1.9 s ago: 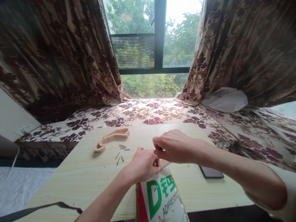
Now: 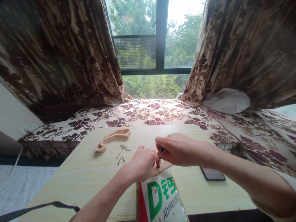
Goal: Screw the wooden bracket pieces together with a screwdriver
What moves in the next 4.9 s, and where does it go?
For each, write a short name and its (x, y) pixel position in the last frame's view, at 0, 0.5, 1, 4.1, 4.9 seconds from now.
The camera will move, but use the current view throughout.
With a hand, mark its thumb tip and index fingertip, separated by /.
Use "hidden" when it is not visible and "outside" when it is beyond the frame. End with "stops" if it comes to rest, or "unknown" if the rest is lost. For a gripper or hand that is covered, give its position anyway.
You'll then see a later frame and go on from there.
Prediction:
black-handled screwdriver: (161, 152) (161, 152) (159, 152) (178, 169) (178, 161)
curved wooden bracket: (162, 167) (162, 167) (162, 168) (153, 166) (154, 165)
white package with green lettering: (161, 199) (161, 199) (161, 199) (156, 186) (156, 191)
left hand: (157, 168)/(156, 171) (159, 166)/(156, 172) (159, 167)/(157, 172) (143, 173)/(134, 160) (143, 169)/(140, 163)
right hand: (162, 151)/(162, 152) (162, 155)/(157, 150) (161, 152)/(159, 150) (181, 167)/(181, 167) (179, 159)/(180, 160)

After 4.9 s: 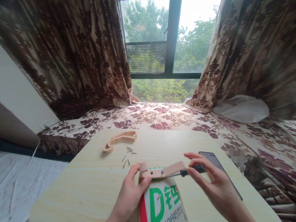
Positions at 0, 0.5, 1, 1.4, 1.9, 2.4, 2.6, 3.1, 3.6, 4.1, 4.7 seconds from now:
black-handled screwdriver: (189, 171) (175, 158) (170, 158) (169, 157) (167, 154) stops
left hand: (150, 175)/(147, 167) (152, 175)/(153, 162) (147, 171)/(156, 162) (148, 170)/(155, 160) (159, 171)/(162, 166) (166, 172)/(162, 176) (164, 172)/(162, 176) (165, 172)/(163, 176) (160, 171)/(161, 178) (160, 172)/(160, 176) (169, 175)/(161, 172)
right hand: (189, 168)/(190, 170) (172, 157)/(175, 159) (166, 155)/(169, 157) (165, 157)/(167, 158) (163, 156)/(165, 156) (165, 157)/(164, 155) (164, 156)/(164, 155) (163, 156)/(165, 157) (163, 152)/(164, 153) (164, 152)/(166, 153) (166, 158)/(164, 157)

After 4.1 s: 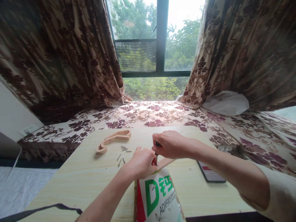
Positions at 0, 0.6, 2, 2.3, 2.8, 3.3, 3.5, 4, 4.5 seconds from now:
left hand: (154, 166)/(154, 170) (162, 168)/(155, 166) (154, 167)/(153, 169) (154, 166)/(154, 168) (153, 167)/(154, 172) (155, 167)/(153, 171) (156, 166)/(155, 170) (160, 167)/(154, 168) (155, 168)/(155, 171)

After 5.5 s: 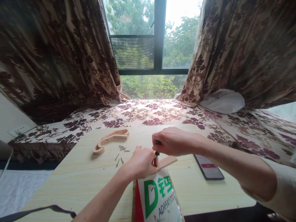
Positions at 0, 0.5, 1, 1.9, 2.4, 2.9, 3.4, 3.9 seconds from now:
black-handled screwdriver: (158, 148) (158, 148) (157, 148) (158, 150) (158, 149) (159, 149) (161, 152) (168, 155)
white package with green lettering: (156, 195) (156, 195) (156, 195) (156, 195) (156, 195) (156, 195) (162, 199) (161, 197)
left hand: (154, 167)/(154, 171) (155, 167)/(154, 171) (154, 167)/(154, 170) (154, 167)/(154, 170) (154, 166)/(155, 169) (154, 165)/(154, 149) (146, 182)/(138, 152) (150, 172)/(153, 160)
right hand: (157, 147)/(158, 147) (157, 149)/(157, 148) (157, 149)/(157, 149) (159, 150)/(159, 151) (158, 150)/(158, 150) (158, 151)/(159, 151) (161, 154)/(161, 153) (167, 158)/(166, 158)

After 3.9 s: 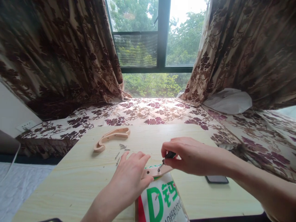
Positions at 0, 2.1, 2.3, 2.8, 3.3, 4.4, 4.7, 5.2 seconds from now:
black-handled screwdriver: (168, 157) (178, 177) (175, 176) (183, 158) (174, 154) (170, 152) (168, 152) (165, 153)
curved wooden bracket: (158, 171) (157, 158) (156, 158) (155, 161) (154, 164) (162, 166) stops
white package with green lettering: (160, 200) (161, 190) (161, 190) (162, 196) stops
left hand: (150, 174)/(153, 161) (144, 164)/(135, 154) (148, 159)/(145, 157) (144, 164)/(141, 152) (148, 173)/(147, 166) (160, 166)/(160, 168) stops
right hand: (167, 160)/(166, 160) (183, 184)/(174, 174) (178, 179)/(171, 179) (187, 161)/(181, 160) (177, 157)/(171, 158) (175, 151)/(169, 154) (173, 152)/(167, 155) (170, 152)/(167, 158)

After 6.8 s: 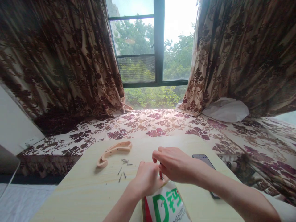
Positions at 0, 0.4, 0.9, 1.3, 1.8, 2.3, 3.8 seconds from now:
right hand: (163, 166)/(156, 165) (162, 164)/(157, 164) (163, 167)/(160, 167) (164, 168)/(161, 164) stops

